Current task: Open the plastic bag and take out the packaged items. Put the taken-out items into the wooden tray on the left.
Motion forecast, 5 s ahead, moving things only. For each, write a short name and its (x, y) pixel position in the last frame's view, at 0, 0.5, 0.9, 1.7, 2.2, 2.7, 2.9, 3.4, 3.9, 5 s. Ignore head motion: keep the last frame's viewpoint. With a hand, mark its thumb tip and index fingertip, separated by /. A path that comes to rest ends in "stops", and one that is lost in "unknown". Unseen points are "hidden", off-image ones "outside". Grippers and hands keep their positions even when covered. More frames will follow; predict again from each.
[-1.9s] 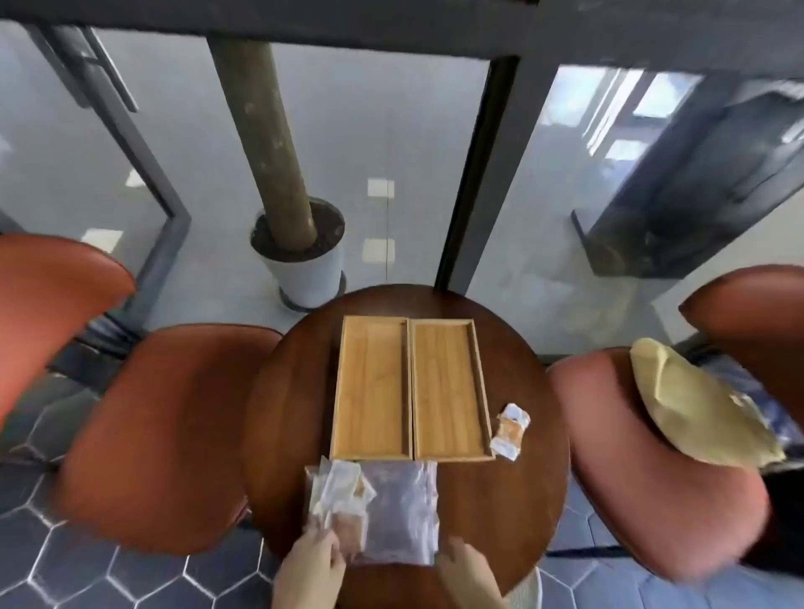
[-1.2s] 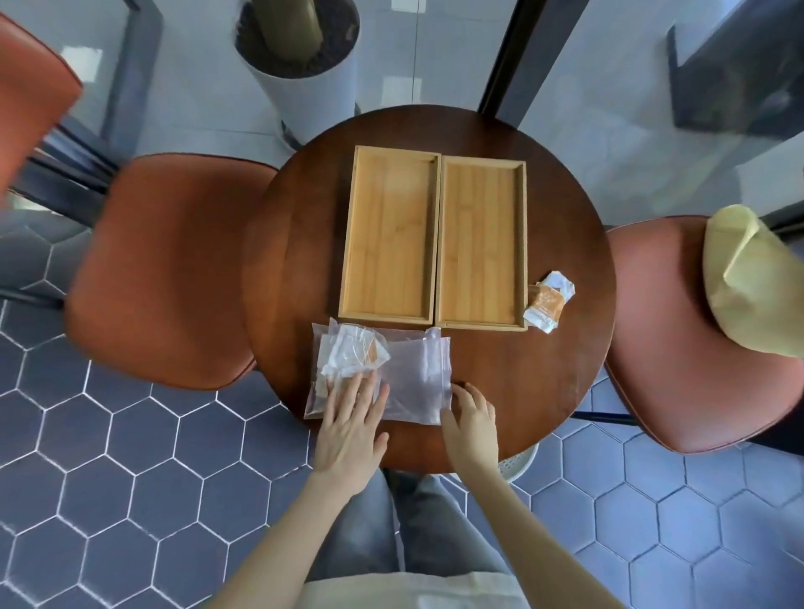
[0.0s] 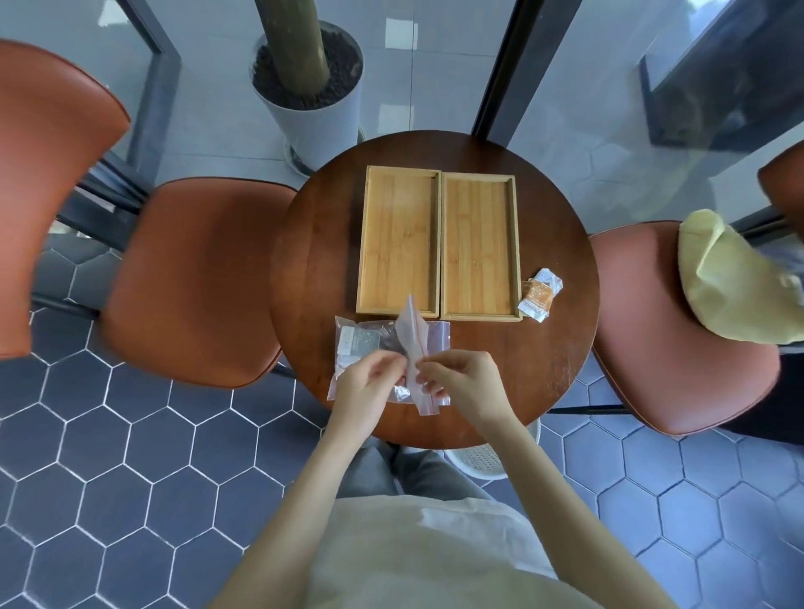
clear zip bag: (415, 352) (414, 355) (412, 352) (428, 360) (427, 362) (448, 370) (469, 367) (452, 322) (452, 268) (433, 238)
bunch of orange and white packets: hidden hidden hidden (413, 352) (420, 364) (448, 370) (460, 373) (456, 321) (495, 295) (454, 254)
left hand: (401, 357)/(410, 356) (418, 356)/(412, 348) (413, 356)/(415, 353) (396, 354)/(387, 371) (395, 354)/(388, 350) (429, 352)/(426, 324) (433, 344)/(446, 317) (404, 307)/(425, 285) (363, 290)/(356, 273) (360, 295)/(357, 285)
right hand: (426, 367)/(416, 370) (412, 374)/(414, 375) (418, 370)/(418, 371) (483, 348)/(481, 335) (474, 349)/(464, 345) (501, 355)/(480, 351) (477, 353)/(451, 357) (464, 330)/(448, 336) (496, 268)/(494, 275) (467, 214)/(468, 219)

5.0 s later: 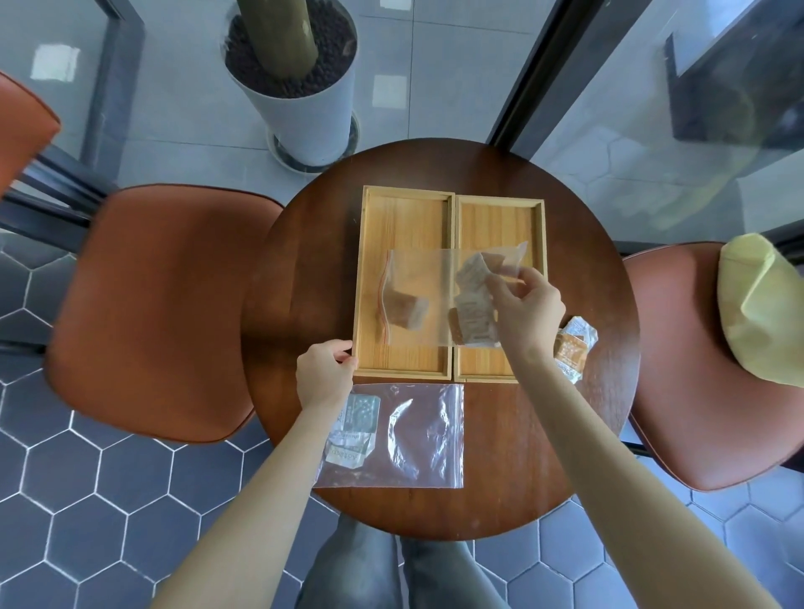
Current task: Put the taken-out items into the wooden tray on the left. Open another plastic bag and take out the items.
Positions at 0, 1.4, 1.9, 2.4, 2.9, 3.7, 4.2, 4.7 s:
clear zip bag: (450, 296) (467, 377) (396, 433) (350, 472) (343, 464) (334, 460) (331, 471) (331, 471)
clear zip bag: (393, 434) (393, 434) (393, 434) (393, 434) (394, 431) (403, 429) (461, 450) (441, 468)
bunch of orange and white packets: (471, 304) (405, 295) stops
bunch of green and white packets: (353, 431) (353, 431) (353, 431) (353, 431) (353, 431) (368, 447) (421, 497) (404, 549)
left hand: (356, 354)/(351, 339) (392, 336)/(400, 342) (337, 380)/(340, 383) (286, 411)/(289, 410) (371, 436)/(350, 397) (364, 436)/(337, 393) (367, 434)/(338, 391) (371, 430)/(340, 386)
right hand: (496, 270)/(495, 274) (521, 331)/(513, 330) (462, 374)/(463, 379) (426, 418)/(422, 421) (437, 433)/(463, 415) (465, 432)/(464, 424) (493, 440)/(490, 451) (462, 485)/(455, 461)

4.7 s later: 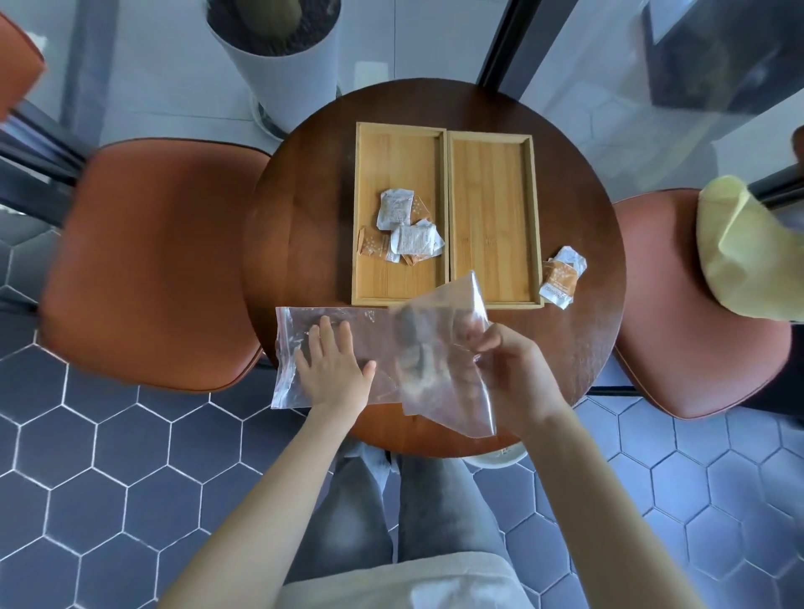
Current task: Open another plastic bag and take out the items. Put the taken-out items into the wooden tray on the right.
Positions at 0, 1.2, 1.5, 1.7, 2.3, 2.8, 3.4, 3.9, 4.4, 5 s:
clear zip bag: (446, 355) (434, 361) (429, 368) (428, 370) (427, 361) (430, 370) (509, 354) (513, 307) (550, 246) (581, 208)
bunch of green and white packets: (423, 352) (399, 337) (398, 338) (397, 337) (396, 336) (410, 362) (489, 347) (560, 325) (531, 254) (512, 223)
left hand: (374, 356)/(342, 316) (463, 372)/(445, 361) (446, 374)/(441, 367) (445, 379)/(443, 373) (409, 345)/(414, 351) (404, 348)/(399, 325) (456, 329)/(487, 323) (428, 273)/(437, 269) (423, 330)/(412, 279) (420, 334)/(414, 278)
right hand: (468, 357)/(460, 344) (447, 354)/(447, 360) (436, 363)/(438, 368) (436, 368)/(439, 375) (451, 353)/(454, 366) (482, 357)/(478, 348) (457, 363)/(443, 362) (564, 309)/(552, 312) (601, 242)/(597, 233) (609, 184)/(601, 178)

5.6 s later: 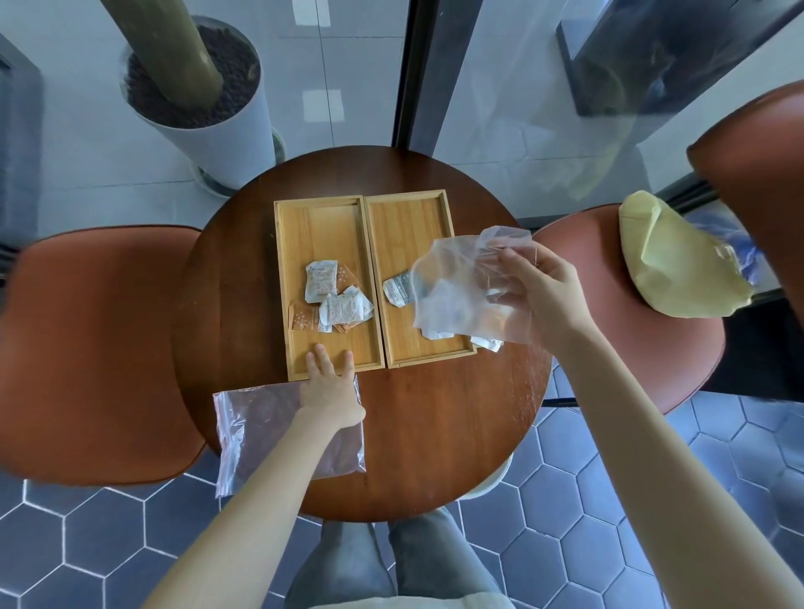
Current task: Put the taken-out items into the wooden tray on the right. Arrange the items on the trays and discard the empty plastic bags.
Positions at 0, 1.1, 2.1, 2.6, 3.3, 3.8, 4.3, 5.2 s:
clear zip bag: (470, 286) (350, 422) (294, 429) stops
left hand: (358, 401)/(347, 345) (277, 402)/(294, 404) (228, 418)/(220, 415) (276, 435)/(249, 403) (265, 428)/(248, 400) (272, 428)/(249, 390) (375, 348)/(366, 348) (482, 324)/(489, 300)
right hand: (501, 252)/(490, 249) (410, 364)/(408, 382) (353, 383)/(371, 377) (319, 430)/(339, 388) (360, 420)/(350, 393) (362, 448)/(355, 416) (437, 353)/(429, 350) (499, 339)/(504, 340)

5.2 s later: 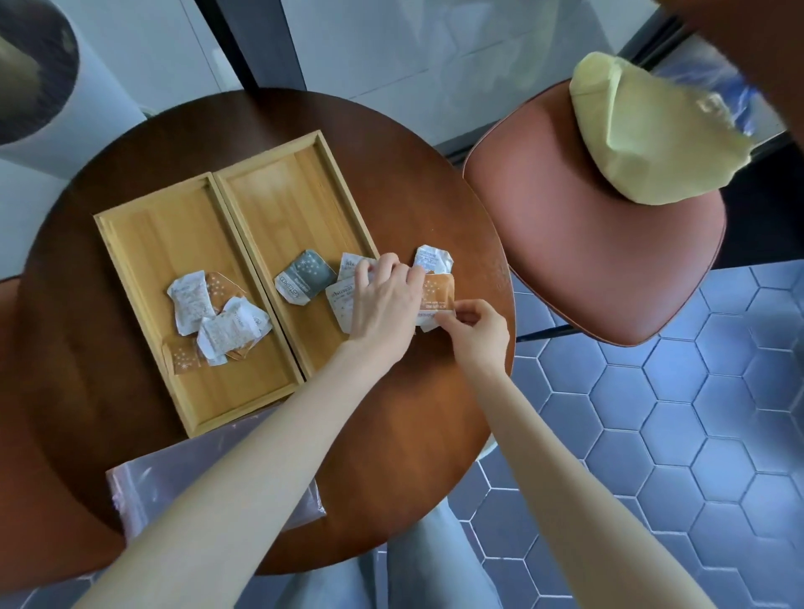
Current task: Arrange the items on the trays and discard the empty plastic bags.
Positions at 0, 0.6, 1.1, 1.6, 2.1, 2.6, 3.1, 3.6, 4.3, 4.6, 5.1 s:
orange and white packet: (436, 294) (353, 295) (247, 364) stops
orange and white packet: (421, 308) (322, 329) (193, 382) (204, 384) (197, 378) stops
green and white packet: (433, 261) (433, 261) (433, 261) (433, 261) (433, 261) (433, 261) (435, 261) (389, 227) (312, 229) stops
green and white packet: hidden (423, 295) (423, 295) (423, 295) (423, 295) (423, 295) (424, 283) (317, 294) (313, 293) (302, 270) (294, 264)
left hand: (413, 297)/(415, 263) (317, 323)/(318, 308) (185, 390)/(179, 385) (210, 390)/(201, 374) (305, 328)/(303, 321) (425, 330)/(420, 317) (414, 309)/(416, 316) (297, 296)/(301, 300) (354, 358)/(335, 314) (328, 325)/(315, 275) (360, 357)/(344, 310)
right hand: (439, 309)/(447, 307) (367, 314)/(364, 321) (271, 360)/(276, 360) (277, 375)/(271, 362) (351, 324)/(343, 316) (432, 296)/(435, 262) (449, 265)/(446, 252) (409, 229)/(399, 218) (362, 284)/(357, 267) (351, 334)/(352, 299) (362, 323)/(355, 284)

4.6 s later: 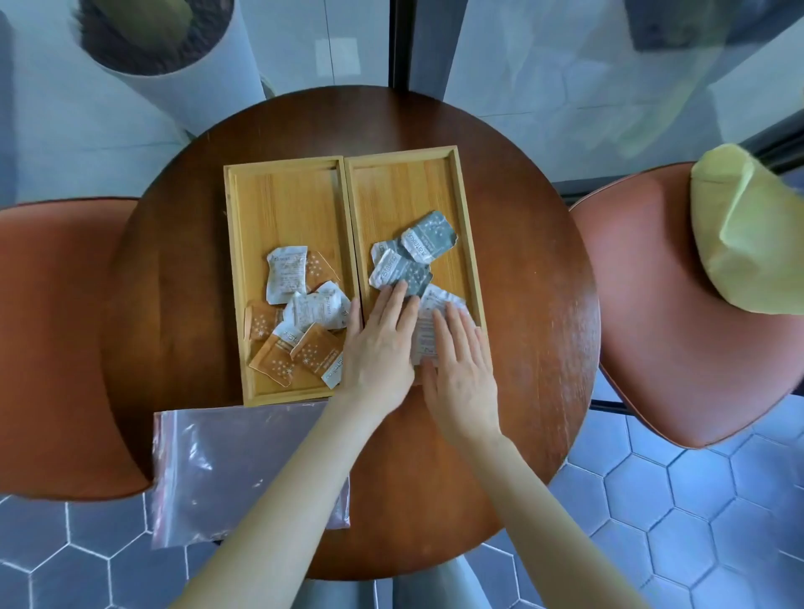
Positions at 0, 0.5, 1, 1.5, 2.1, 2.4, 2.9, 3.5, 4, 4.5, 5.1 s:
clear zip bag: (251, 472) (251, 472) (251, 472) (251, 472) (251, 472) (251, 472) (250, 468) (232, 490) (147, 555) (268, 484) (297, 488)
clear zip bag: (254, 471) (254, 471) (254, 471) (254, 471) (254, 471) (254, 471) (253, 466) (233, 487) (146, 549) (267, 480) (297, 486)
left hand: (410, 335)/(414, 282) (433, 376)/(430, 325) (348, 378)/(341, 348) (336, 374)/(311, 326) (242, 430)/(249, 414) (175, 488)/(138, 473) (178, 479)/(172, 497) (149, 499)/(131, 548) (27, 479)/(105, 491) (206, 462)/(222, 427) (237, 479)/(238, 457)
right hand: (432, 352)/(439, 316) (447, 344)/(450, 303) (446, 366)/(450, 324) (423, 369)/(425, 324) (350, 397)/(346, 394) (313, 491)/(308, 444) (305, 486)/(313, 435) (304, 473)/(289, 439) (216, 521)/(213, 499) (309, 425)/(314, 410) (371, 469)/(359, 453)

